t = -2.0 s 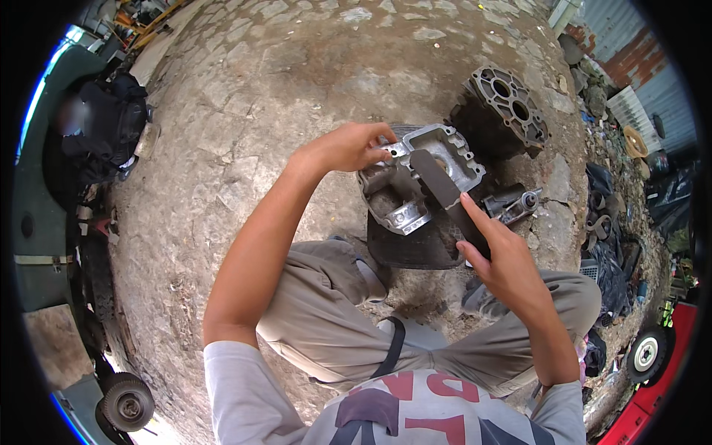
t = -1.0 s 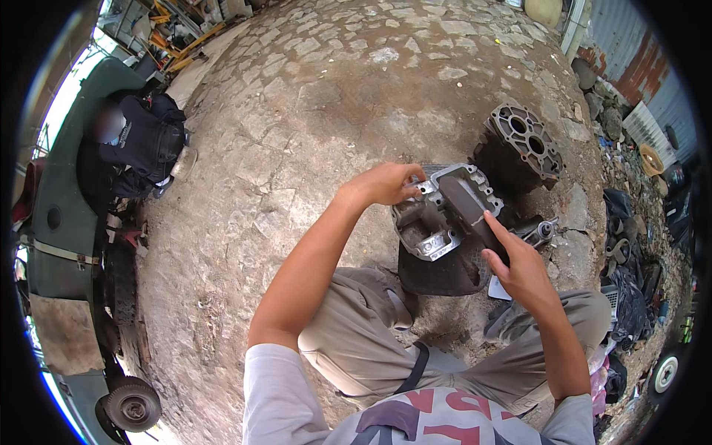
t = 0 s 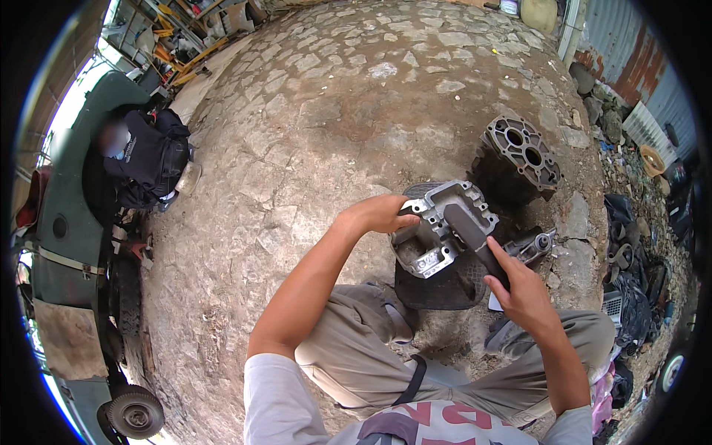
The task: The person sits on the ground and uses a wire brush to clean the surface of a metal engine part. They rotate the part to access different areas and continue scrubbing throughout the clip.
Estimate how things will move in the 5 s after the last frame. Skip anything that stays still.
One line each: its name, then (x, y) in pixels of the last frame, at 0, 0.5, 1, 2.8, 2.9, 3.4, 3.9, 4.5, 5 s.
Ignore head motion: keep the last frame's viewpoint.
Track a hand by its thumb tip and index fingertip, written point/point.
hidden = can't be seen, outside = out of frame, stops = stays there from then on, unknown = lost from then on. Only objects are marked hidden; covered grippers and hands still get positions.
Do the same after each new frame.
wire brush with dark wooden handle: (478, 246) (470, 227) (462, 222) (489, 248) (475, 259) (463, 263) (472, 257) (464, 265) (469, 268)
left hand: (419, 222)/(405, 213) (417, 220)/(403, 210) (417, 220)/(403, 210) (376, 187)/(369, 177) (401, 213)/(398, 198) (414, 221)/(411, 209) (418, 219)/(397, 218) (426, 219)/(416, 204) (425, 220)/(416, 204)
right hand: (489, 279)/(495, 234) (478, 262)/(482, 220) (470, 253)/(474, 213) (495, 286)/(498, 243) (485, 292)/(489, 249) (479, 293)/(481, 249) (487, 293)/(489, 247) (483, 300)/(483, 253) (490, 298)/(488, 252)

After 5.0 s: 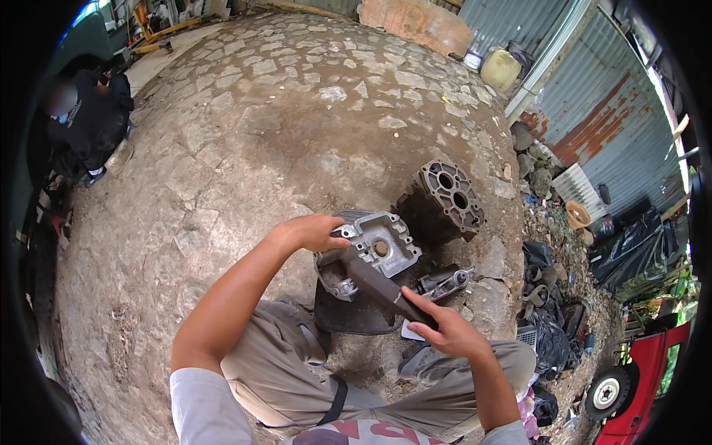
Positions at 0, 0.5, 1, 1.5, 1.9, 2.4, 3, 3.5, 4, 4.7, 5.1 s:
wire brush with dark wooden handle: (392, 295) (392, 292) (388, 294) (384, 290) (405, 273) (425, 265) (412, 272) (429, 267) (413, 273) (414, 272) (407, 276)
left hand: (349, 246)/(341, 229) (346, 247)/(342, 225) (337, 244)/(326, 239) (338, 243)/(325, 239) (336, 243)/(324, 240) (338, 244)/(329, 239) (347, 235)/(336, 231) (351, 228)/(343, 232) (349, 229)/(342, 232) (347, 229)/(338, 232) (342, 233)/(332, 232)
right hand: (411, 324)/(410, 282) (408, 324)/(405, 283) (407, 323)/(408, 282) (403, 317)/(405, 277) (411, 309)/(420, 270) (423, 297)/(432, 261) (419, 307)/(426, 269) (430, 300)/(437, 265) (419, 307)/(426, 268) (418, 308)/(423, 270) (415, 310)/(421, 271)

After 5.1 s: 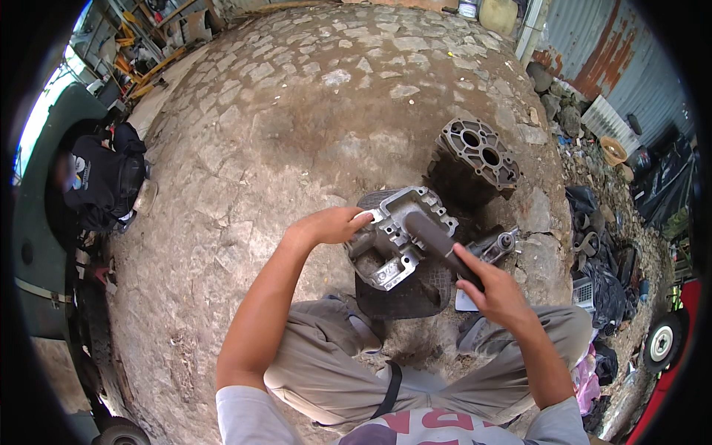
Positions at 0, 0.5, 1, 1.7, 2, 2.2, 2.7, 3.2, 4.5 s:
wire brush with dark wooden handle: (445, 250) (450, 242) (453, 242) (472, 234) (419, 280) (470, 235) (451, 241) (446, 242) (435, 248)
left hand: (370, 217)/(362, 216) (346, 224)/(340, 207) (338, 232)/(332, 210) (341, 231)/(324, 230) (345, 227)/(330, 229) (346, 233)/(331, 229) (345, 233)/(331, 228) (357, 226)/(336, 230) (364, 210)/(355, 221)
right hand: (459, 285)/(458, 243) (459, 278)/(460, 236) (463, 278)/(465, 236) (474, 271)/(476, 231) (444, 309)/(434, 267) (475, 272)/(476, 231) (462, 280)/(460, 238) (454, 281)/(455, 239) (446, 284)/(448, 240)

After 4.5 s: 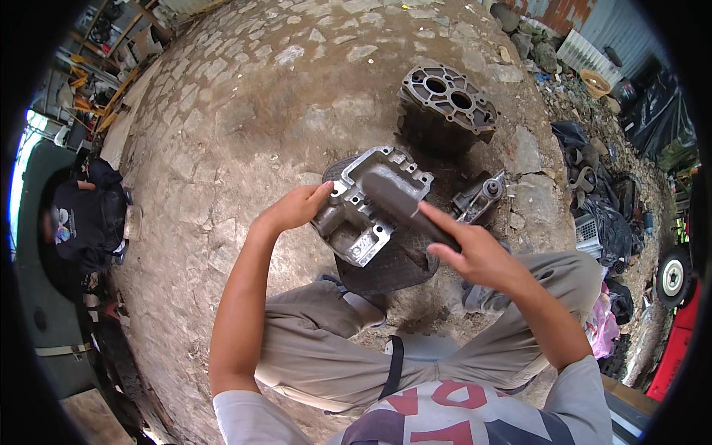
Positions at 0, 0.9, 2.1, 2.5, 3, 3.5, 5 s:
wire brush with dark wooden handle: (412, 210) (442, 180) (421, 212) (445, 190) (439, 191) (449, 194) (446, 186)
left hand: (332, 183)/(327, 197) (328, 192)/(327, 189) (330, 183)/(323, 179) (340, 198)/(332, 195) (346, 199)/(342, 172) (345, 204)/(350, 156) (331, 211)/(328, 190)
right hand: (431, 248)/(424, 200) (449, 218)/(449, 174) (444, 248)/(435, 199) (453, 232)/(449, 187) (453, 233)/(449, 188) (460, 234)/(455, 189) (457, 229)/(455, 179)

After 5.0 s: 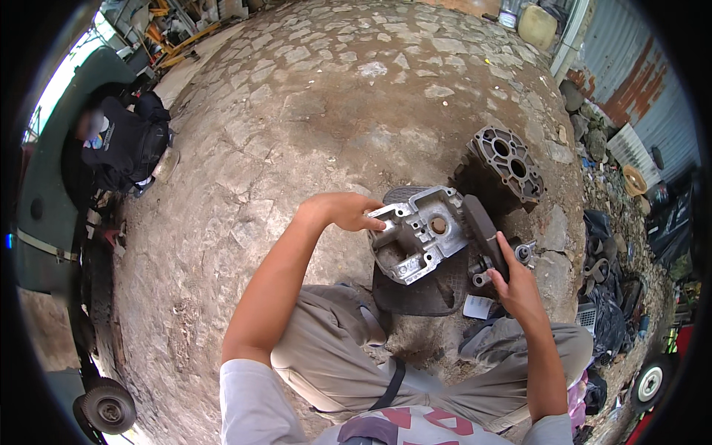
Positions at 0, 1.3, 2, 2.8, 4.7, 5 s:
wire brush with dark wooden handle: (488, 238) (443, 272) (483, 244) (473, 250) (482, 241) (443, 258)
left hand: (382, 228)/(382, 208) (378, 220)/(364, 215) (378, 224)/(359, 216) (380, 224)/(365, 213) (371, 231)/(359, 224) (367, 226)/(364, 219)
right hand: (486, 278)/(497, 234) (463, 304)/(465, 257) (487, 282)/(494, 241) (483, 286)/(489, 243) (482, 277)/(495, 239) (453, 298)/(461, 254)

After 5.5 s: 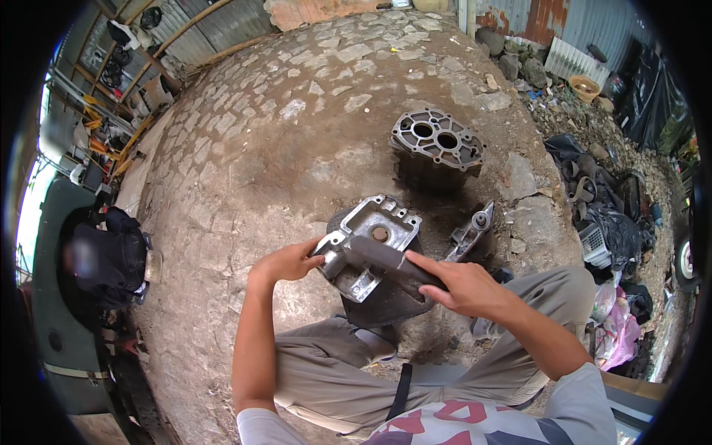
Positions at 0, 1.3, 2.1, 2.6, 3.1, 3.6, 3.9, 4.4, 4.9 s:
wire brush with dark wooden handle: (397, 264) (391, 284) (429, 229) (417, 240) (389, 281) (403, 255) (378, 295) (388, 277) (381, 290)
left hand: (326, 260)/(329, 238) (348, 256)/(342, 229) (342, 257)/(337, 240) (340, 257)/(335, 241) (341, 257)/(336, 244) (341, 257)/(334, 246) (341, 256)/(335, 246) (338, 257)/(332, 234) (340, 258)/(341, 221)
right hand: (423, 291)/(411, 252) (421, 307)/(402, 268) (445, 263)/(436, 224) (437, 274)/(426, 234) (420, 308)/(402, 268) (426, 287)/(415, 247) (413, 316)/(396, 277) (419, 307)/(403, 268) (419, 312)/(399, 273)

